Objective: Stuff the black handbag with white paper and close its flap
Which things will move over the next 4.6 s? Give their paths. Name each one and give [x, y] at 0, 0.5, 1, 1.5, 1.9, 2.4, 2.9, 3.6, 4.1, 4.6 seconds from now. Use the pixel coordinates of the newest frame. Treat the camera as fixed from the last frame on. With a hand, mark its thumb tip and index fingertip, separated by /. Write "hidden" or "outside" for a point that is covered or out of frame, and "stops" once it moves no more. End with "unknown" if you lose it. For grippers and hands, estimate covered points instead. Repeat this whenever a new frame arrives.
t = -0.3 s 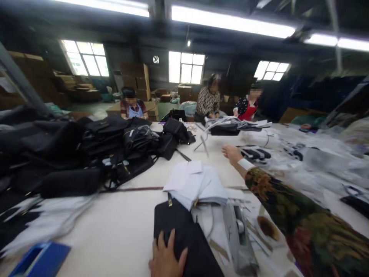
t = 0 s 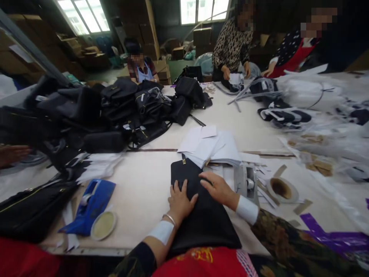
thin white paper sheet: hidden hidden hidden [206, 153] [208, 150] [211, 176] [192, 197] [191, 188] [189, 185] [188, 182]
left hand: [195, 195]/[185, 181] [205, 204]/[201, 188] [208, 213]/[200, 191] [207, 211]/[200, 190] [206, 210]/[200, 190] [187, 182]/[192, 182] [176, 192]/[172, 186] [200, 194]/[199, 184] [210, 165]/[211, 155] [200, 189]/[202, 176]
right hand: [203, 181]/[200, 175] [199, 214]/[193, 196] [213, 181]/[208, 182] [211, 157]/[206, 155] [211, 151]/[209, 153] [202, 202]/[199, 203] [193, 205]/[191, 199] [185, 209]/[182, 188] unknown

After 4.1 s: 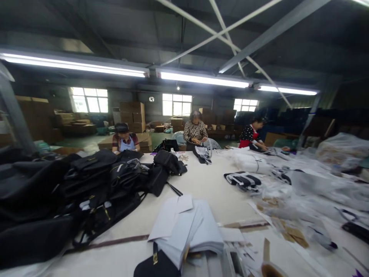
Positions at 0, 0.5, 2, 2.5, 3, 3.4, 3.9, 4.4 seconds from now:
left hand: [192, 260]/[192, 239] outside outside outside outside outside outside outside

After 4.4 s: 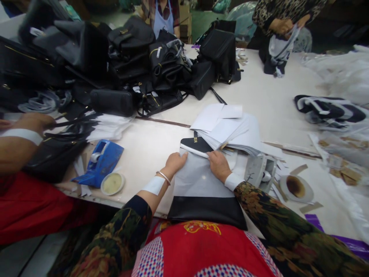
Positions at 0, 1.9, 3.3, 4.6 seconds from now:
thin white paper sheet: [202, 175] [187, 169] [206, 176] [206, 176]
white rolled padding strip: [195, 152] [189, 159] [197, 153] [194, 154]
left hand: [186, 153]/[181, 158] [204, 167]/[204, 162] [202, 165]/[202, 156] [202, 167]/[201, 159]
right hand: [210, 157]/[207, 154] [207, 165]/[201, 165] [213, 134]/[222, 130] [203, 139]/[209, 135]

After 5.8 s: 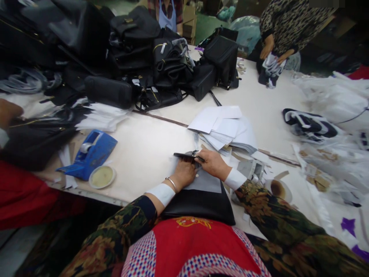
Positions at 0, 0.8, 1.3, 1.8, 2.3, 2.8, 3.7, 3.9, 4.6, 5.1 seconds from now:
thin white paper sheet: [202, 179] [184, 183] [205, 188] [205, 188] [190, 190] [183, 182] [180, 184] [179, 184] [205, 189] [226, 193]
left hand: [199, 169]/[197, 161] [173, 179]/[169, 169] [192, 187]/[200, 171] [189, 178]/[200, 173] [179, 177]/[178, 159] [184, 184]/[173, 180] [185, 183]/[175, 180] [186, 184]/[176, 181] [197, 188]/[198, 181] [203, 184]/[200, 182]
right hand: [196, 160]/[196, 160] [200, 182]/[194, 176] [209, 174]/[205, 168] [205, 184]/[200, 169] [200, 178]/[197, 177] [196, 173]/[197, 173] [209, 180]/[200, 177] [205, 184]/[200, 181] [202, 193]/[199, 182] [216, 183]/[218, 184]

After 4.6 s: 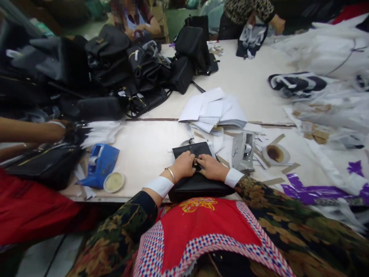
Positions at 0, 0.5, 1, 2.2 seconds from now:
thin white paper sheet: [197, 165] [215, 163] [210, 163] [215, 159]
left hand: [194, 169]/[194, 162] [199, 164]/[197, 163] [194, 157]/[195, 159] [196, 164]/[200, 163]
right hand: [200, 171]/[196, 163] [211, 160]/[215, 161] [209, 161]/[209, 161] [209, 161]/[209, 160]

